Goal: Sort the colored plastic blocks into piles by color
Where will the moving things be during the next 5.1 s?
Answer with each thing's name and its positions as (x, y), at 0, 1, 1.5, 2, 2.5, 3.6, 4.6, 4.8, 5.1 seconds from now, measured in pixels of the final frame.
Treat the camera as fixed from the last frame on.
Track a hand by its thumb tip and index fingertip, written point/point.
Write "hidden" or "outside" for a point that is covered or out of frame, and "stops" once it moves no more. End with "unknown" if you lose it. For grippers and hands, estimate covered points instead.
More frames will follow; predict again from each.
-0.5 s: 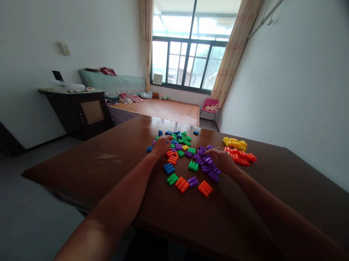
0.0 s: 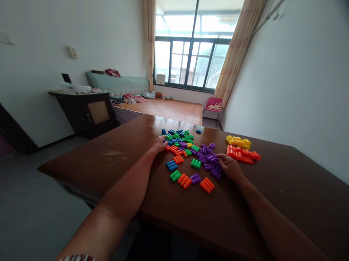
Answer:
orange plastic block: hidden (186, 146) (209, 161) (253, 158) (256, 156) (258, 155) hidden hidden hidden
orange plastic block: (179, 153) (179, 153) (179, 153) (181, 154) (184, 155) (205, 156) (258, 159) stops
orange plastic block: (178, 159) (178, 159) (178, 159) (178, 159) (178, 159) hidden (181, 163) (181, 158) (197, 155)
left hand: (167, 142)/(168, 137) (184, 151)/(190, 143) (200, 167)/(211, 158) (193, 151)/(197, 148) (182, 151)/(185, 151) (202, 162)/(201, 157) (185, 163)/(188, 157) (181, 164)/(186, 159) (197, 162)/(202, 150)
right hand: (219, 160)/(216, 157) (218, 157)/(215, 154) (211, 159)/(209, 157) (250, 156)/(253, 159) (253, 154)/(251, 158) (207, 160)/(204, 156) (258, 156)/(258, 156) (252, 152)/(250, 150) (212, 157)/(211, 157)

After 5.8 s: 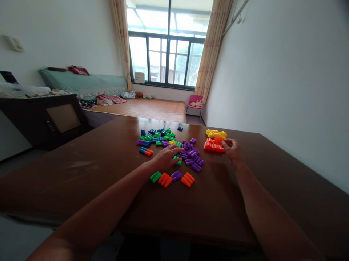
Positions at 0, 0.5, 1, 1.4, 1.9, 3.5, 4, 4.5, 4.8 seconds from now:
orange plastic block: (220, 142) (230, 149) (230, 149) hidden hidden hidden hidden hidden hidden
orange three-peg block: (188, 180) (188, 180) (174, 164) (169, 154) (169, 164) stops
orange three-peg block: (165, 181) (165, 181) (165, 181) (165, 181) (165, 181) (165, 181) (165, 181) (166, 180) (175, 173)
green two-peg block: (156, 177) (156, 177) (156, 177) (156, 177) (156, 177) (156, 177) (156, 177) (155, 179) (165, 174)
purple two-peg block: (176, 175) (176, 175) (167, 162) (161, 162) (151, 160) (151, 160) hidden hidden hidden
left hand: (180, 160)/(185, 151) (186, 171)/(191, 168) (173, 168)/(178, 164) (167, 156)/(173, 153) (145, 146)/(145, 141) unknown
right hand: (221, 141)/(224, 142) (232, 146)/(233, 148) (193, 158)/(192, 149) (191, 157)/(190, 149) (191, 158)/(190, 149) (195, 151)/(192, 149) (191, 155)/(191, 148) (191, 155)/(189, 151) (192, 155)/(188, 150)

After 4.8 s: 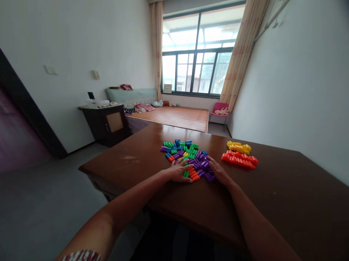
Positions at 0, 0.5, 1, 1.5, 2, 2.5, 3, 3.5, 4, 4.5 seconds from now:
purple plastic block: hidden hidden (209, 164) (230, 166) stops
left hand: (192, 182)/(194, 167) (179, 153)/(179, 151) (176, 149)/(178, 151) stops
right hand: (210, 162)/(207, 158) (217, 160)/(213, 161) (209, 166)/(209, 161) (229, 169)/(230, 164) (231, 168)/(231, 163) (220, 156)/(218, 154) (223, 157)/(221, 158) (231, 157)/(229, 156) (232, 169)/(230, 167) (216, 174)/(213, 169)

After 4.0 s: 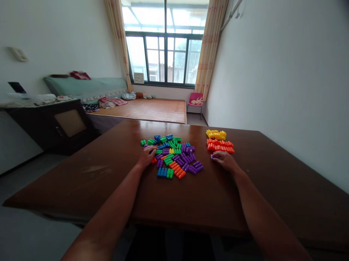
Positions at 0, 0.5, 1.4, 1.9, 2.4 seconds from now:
purple plastic block: (198, 166) (197, 165) (211, 154) (222, 159) (218, 158)
right hand: (213, 158)/(211, 156) (200, 167)/(196, 162) (209, 159)/(207, 151) (222, 161)/(222, 157) (215, 158)/(214, 153)

